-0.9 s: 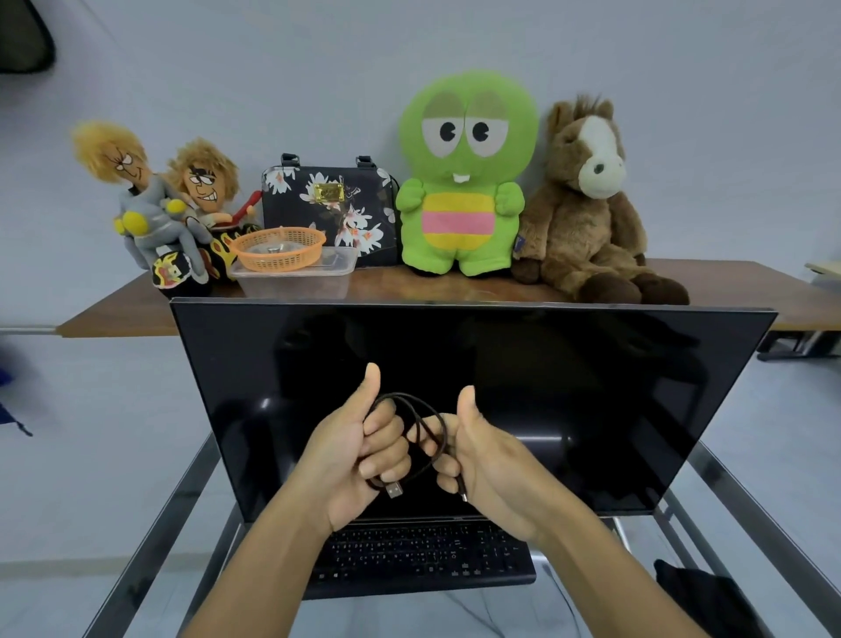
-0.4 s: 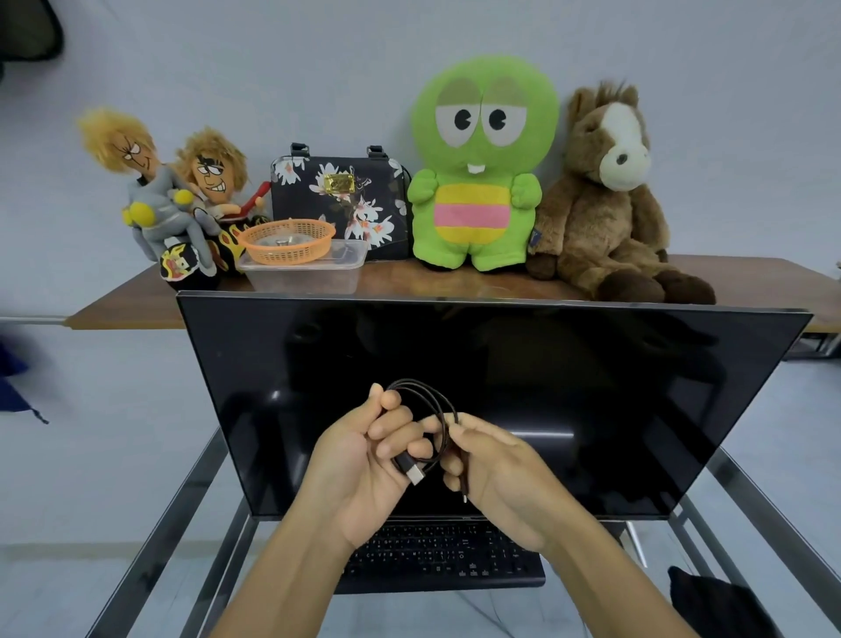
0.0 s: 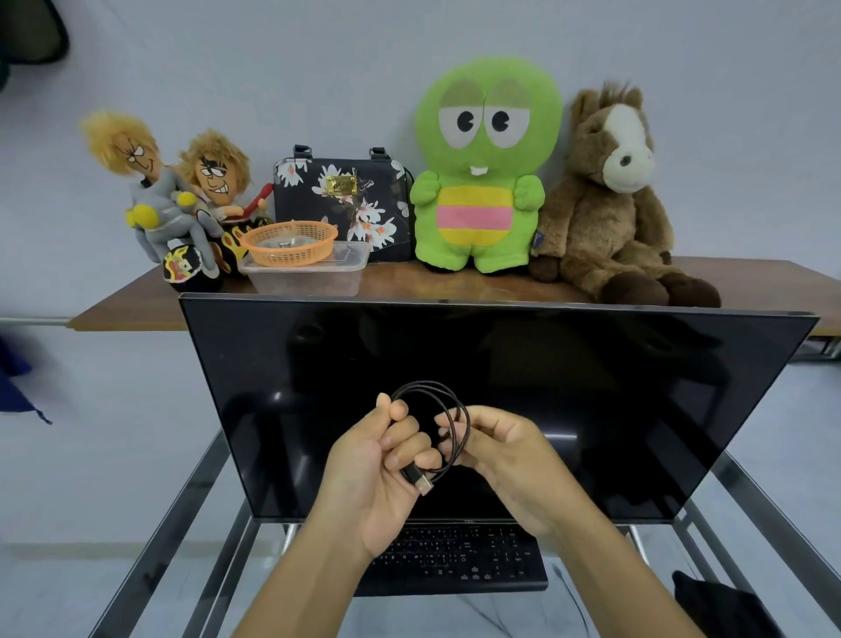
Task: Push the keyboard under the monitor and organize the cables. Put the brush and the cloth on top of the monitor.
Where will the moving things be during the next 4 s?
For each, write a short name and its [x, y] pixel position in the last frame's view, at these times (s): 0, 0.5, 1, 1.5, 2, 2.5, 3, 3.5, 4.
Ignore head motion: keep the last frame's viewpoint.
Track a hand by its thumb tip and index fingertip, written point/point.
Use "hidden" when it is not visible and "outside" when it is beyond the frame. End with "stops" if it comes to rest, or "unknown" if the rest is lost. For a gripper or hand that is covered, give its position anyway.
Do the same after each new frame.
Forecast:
coiled black USB cable: [431, 431] [431, 443] [457, 465] [562, 556] [579, 560] [579, 552] [563, 543] stops
black cloth: [723, 609] [723, 609] [723, 609] [723, 609] [723, 609] [723, 609] [723, 609] [721, 621] [736, 630]
left hand: [388, 392]/[404, 413] [394, 407]/[416, 440] [425, 434]/[444, 467] [543, 552]/[548, 559] [559, 553]/[559, 560] [567, 561]/[566, 553] [548, 589]/[530, 554] [633, 594]/[602, 582] [663, 633]/[642, 602]
right hand: [450, 429]/[434, 423] [446, 438]/[437, 443] [468, 461]/[462, 454] [585, 545]/[580, 551] [604, 559]/[603, 562] [571, 630]/[571, 591] [568, 586]/[558, 556] [727, 610]/[744, 594] [756, 634]/outside

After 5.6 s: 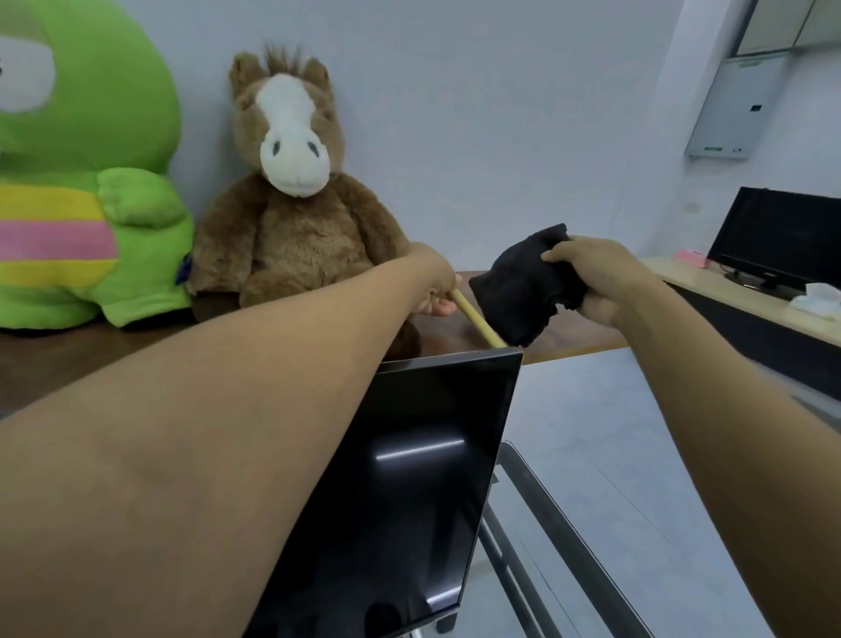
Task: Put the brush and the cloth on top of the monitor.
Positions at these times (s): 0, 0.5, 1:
yellow-handled brush: [473, 314] [476, 330] [487, 332]
black cloth: [528, 285] [527, 319] [518, 315]
left hand: [454, 281]/[451, 294] [466, 304]/[443, 303] [489, 309]/[471, 308]
right hand: [546, 258]/[539, 254] [548, 297]/[574, 270] [510, 314]/[517, 294]

